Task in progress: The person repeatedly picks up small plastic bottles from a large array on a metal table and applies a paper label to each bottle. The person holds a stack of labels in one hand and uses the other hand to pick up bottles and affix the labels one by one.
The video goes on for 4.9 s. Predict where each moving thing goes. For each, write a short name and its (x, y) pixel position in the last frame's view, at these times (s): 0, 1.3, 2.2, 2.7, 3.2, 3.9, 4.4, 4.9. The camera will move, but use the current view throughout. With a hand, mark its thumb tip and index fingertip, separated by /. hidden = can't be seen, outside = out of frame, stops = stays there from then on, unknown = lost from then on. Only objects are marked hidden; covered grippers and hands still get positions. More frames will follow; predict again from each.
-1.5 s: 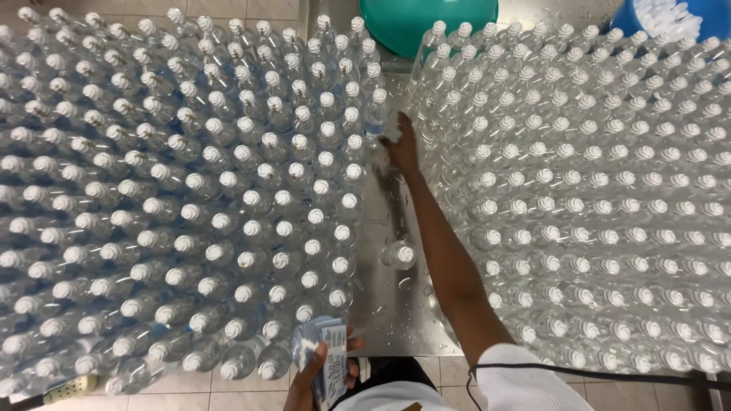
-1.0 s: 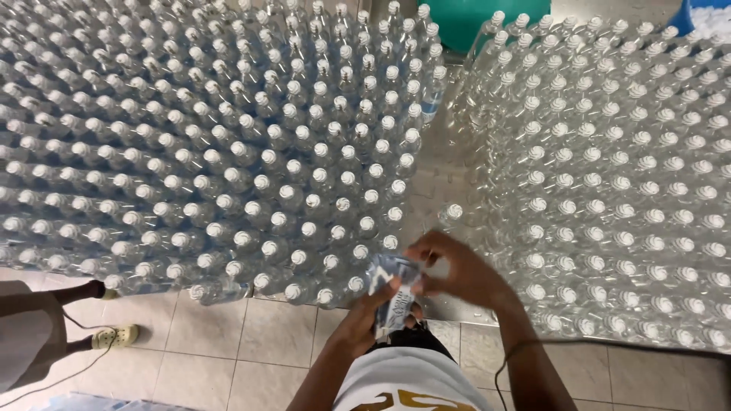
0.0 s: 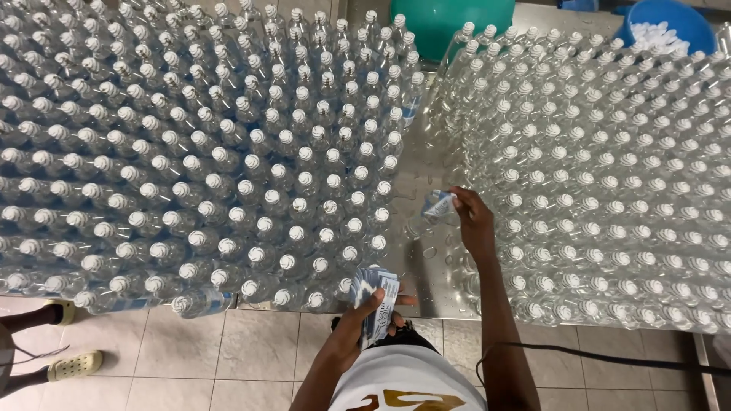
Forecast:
stack of blue and white labels: (376, 301) (363, 286) (353, 292) (371, 291) (379, 308) (383, 300) (383, 291) (382, 291)
clear bottle with white cap: (428, 215) (425, 161) (409, 118) stops
clear bottle with white cap: hidden hidden (463, 105) (435, 194) (426, 227) stops
blue and white label: (439, 204) (420, 166) (411, 142) (406, 129) stops
blue and white label: hidden hidden hidden hidden hidden (401, 293) (436, 222) (432, 226)
left hand: (381, 291)/(405, 290) (367, 274)/(388, 275) (354, 277)/(375, 274) (373, 278)/(401, 277) (384, 294)/(408, 301) (389, 287)/(412, 288) (389, 281)/(407, 280) (385, 281)/(405, 284)
right hand: (456, 202)/(451, 190) (417, 176)/(426, 162) (469, 84)/(485, 76) (435, 184)/(444, 178) (398, 290)/(393, 272) (417, 267)/(413, 250) (452, 213)/(445, 204) (425, 237)/(453, 205)

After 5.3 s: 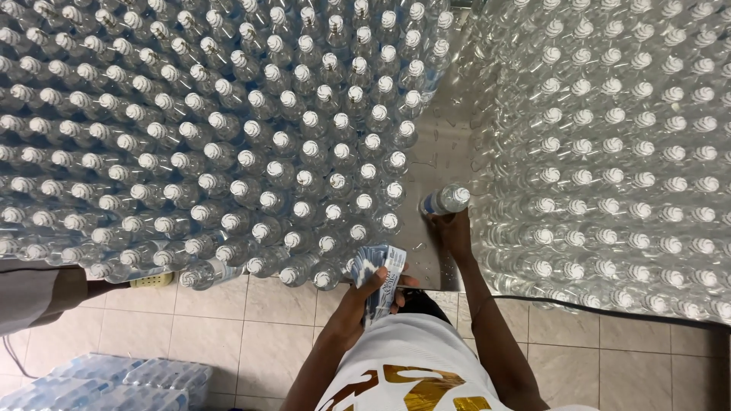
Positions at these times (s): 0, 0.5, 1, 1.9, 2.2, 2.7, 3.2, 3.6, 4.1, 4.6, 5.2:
stack of blue and white labels: (380, 277) (377, 268) (371, 259) (365, 274) (364, 298) (345, 321) (348, 290) (376, 276) (384, 291) (388, 289) (387, 274)
clear bottle with white cap: (443, 202) (453, 152) (452, 136) (432, 102) stops
clear bottle with white cap: hidden hidden hidden hidden hidden hidden (498, 31) (473, 127) (442, 206) stops
blue and white label: (435, 203) (443, 159) (442, 144) (425, 118) stops
blue and white label: hidden hidden hidden hidden hidden hidden hidden hidden hidden (403, 288) (453, 205)
left hand: (383, 270)/(405, 270) (380, 259)/(403, 258) (373, 249)/(396, 246) (367, 263)/(390, 260) (367, 290)/(390, 285) (345, 313)/(378, 304) (347, 280)/(377, 268) (374, 267)/(406, 262) (385, 281)/(417, 283) (391, 277)/(424, 268) (392, 265)/(415, 264)
right hand: (431, 216)/(447, 197) (437, 174)/(456, 156) (436, 150)/(451, 143) (410, 212)/(433, 187) (435, 210)/(442, 192) (494, 80)/(505, 79) (507, 9)/(526, 0) (476, 110)/(494, 108) (442, 206)/(456, 191) (415, 265)/(418, 241) (474, 203)/(471, 191)

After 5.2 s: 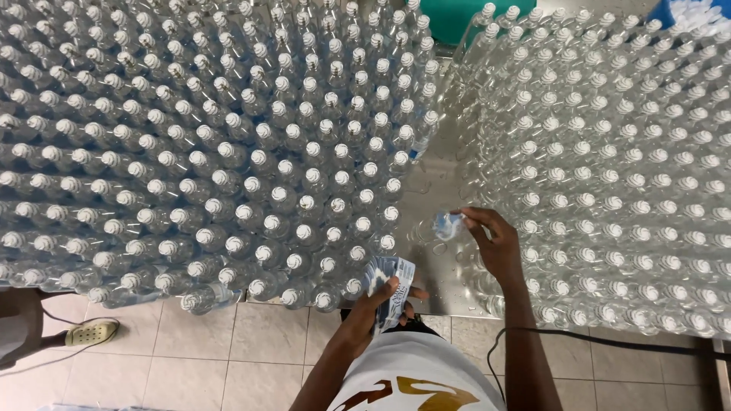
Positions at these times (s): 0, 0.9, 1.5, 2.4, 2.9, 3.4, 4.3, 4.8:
stack of blue and white labels: (389, 290) (384, 296) (351, 321) (337, 333) (335, 332) (334, 331) (339, 313) (342, 304)
clear bottle with white cap: (437, 228) (437, 228) (437, 226) (435, 227) (435, 226) (433, 219) (414, 163) (414, 163)
clear bottle with white cap: hidden hidden hidden hidden hidden hidden (474, 53) (465, 126)
blue and white label: (448, 225) (449, 217) (442, 224) (433, 227) (427, 231) (424, 224) hidden hidden
left hand: (394, 281)/(415, 281) (387, 287)/(409, 289) (352, 310)/(377, 309) (336, 324)/(364, 313) stops
right hand: (467, 222)/(463, 212) (466, 210)/(464, 200) (453, 234)/(461, 209) (420, 232)/(457, 216) (418, 233)/(440, 221) (415, 227)/(433, 215) (479, 27)/(502, 11) (465, 117)/(476, 111)

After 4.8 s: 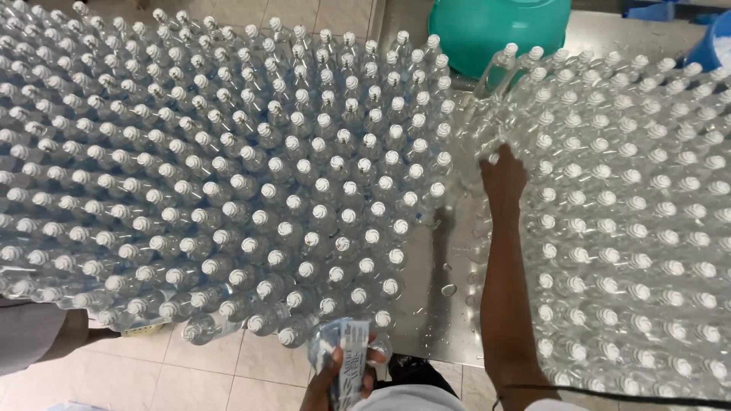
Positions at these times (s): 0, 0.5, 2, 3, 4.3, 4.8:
stack of blue and white labels: (342, 356) (374, 386) (379, 376) (352, 398) (351, 369) (351, 379)
clear bottle with white cap: (483, 170) (445, 306) (447, 308) (448, 300) (418, 227) (418, 227)
blue and white label: hidden hidden (453, 312) (436, 305) hidden hidden
left hand: (338, 349)/(372, 338) (371, 375)/(409, 372) (385, 367)/(407, 367) (357, 391)/(381, 388) (358, 367)/(375, 355) unknown
right hand: (484, 162)/(496, 156) (447, 311)/(467, 300) (474, 310)/(472, 289) (430, 308)/(454, 298) (491, 174)/(512, 153) (500, 51)/(524, 35)

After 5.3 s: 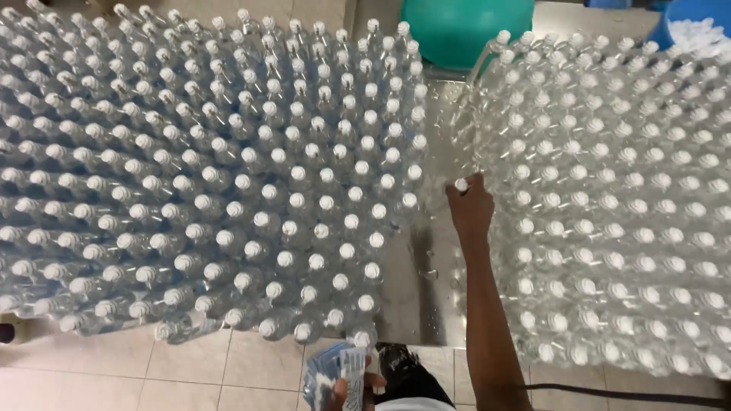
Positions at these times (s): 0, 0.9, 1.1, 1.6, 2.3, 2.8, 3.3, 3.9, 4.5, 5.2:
stack of blue and white labels: (337, 377) outside outside (389, 392) (372, 392) (355, 399) outside outside outside outside
clear bottle with white cap: (453, 195) (425, 308) (425, 308) (425, 308) (433, 300) (428, 295) (428, 292) (396, 242) stops
clear bottle with white cap: hidden hidden hidden hidden hidden hidden hidden hidden (490, 326) (421, 347)
blue and white label: hidden outside outside (440, 322) (438, 297) (421, 296) (419, 294) (393, 254) stops
left hand: (341, 375)/(367, 360) outside outside (395, 379)/(412, 370) (378, 378)/(397, 371) (358, 386)/(383, 379) (358, 409)/(387, 395) outside/(374, 404) outside outside
right hand: (450, 187)/(463, 189) outside/(394, 376) (405, 407)/(406, 382) (457, 314)/(452, 299) (428, 316)/(454, 280) (417, 309)/(435, 284) (415, 306)/(435, 290) (386, 263)/(412, 238) (500, 318)/(519, 313) (437, 358)/(444, 327)

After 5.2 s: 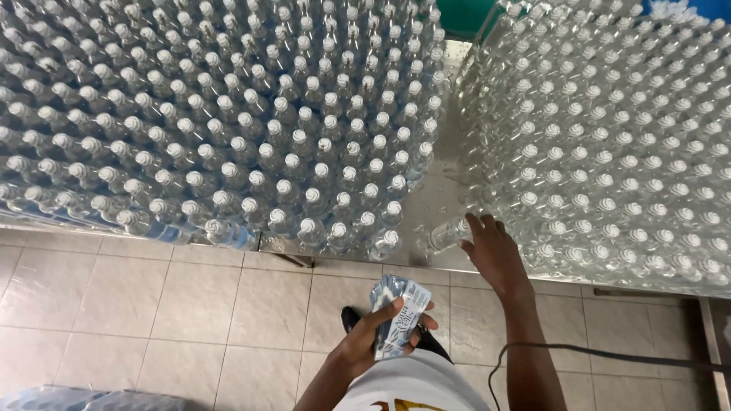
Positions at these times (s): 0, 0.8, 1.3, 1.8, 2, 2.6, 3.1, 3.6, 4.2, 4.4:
stack of blue and white labels: (399, 313) (441, 295) (435, 298) (423, 302) (415, 304) (378, 319) (360, 311) (406, 299) (438, 298) (441, 292)
clear bottle with white cap: (447, 236) (465, 237) (461, 232) (454, 235) (448, 236) (448, 235) (427, 207) (418, 188) stops
clear bottle with white cap: hidden hidden hidden hidden hidden hidden hidden (509, 220) (467, 226) (473, 227)
blue and white label: hidden (485, 261) (468, 228) (457, 233) (444, 238) (436, 239) (417, 212) (411, 200) stops
left hand: (401, 301)/(430, 307) (447, 284)/(466, 284) (438, 286)/(455, 285) (421, 289)/(446, 283) (412, 292)/(437, 284) (374, 306)/(404, 298) (358, 296)/(387, 292) (406, 285)/(431, 287) (437, 285)/(461, 285) (440, 278)/(466, 280)
right hand: (461, 244)/(468, 218) (494, 254)/(481, 242) (483, 232)/(473, 212) (451, 245)/(469, 213) (440, 249)/(457, 222) (431, 245)/(451, 234) (410, 218)/(423, 208) (516, 204)/(534, 200) (470, 212)/(474, 214) (473, 227)/(479, 208)

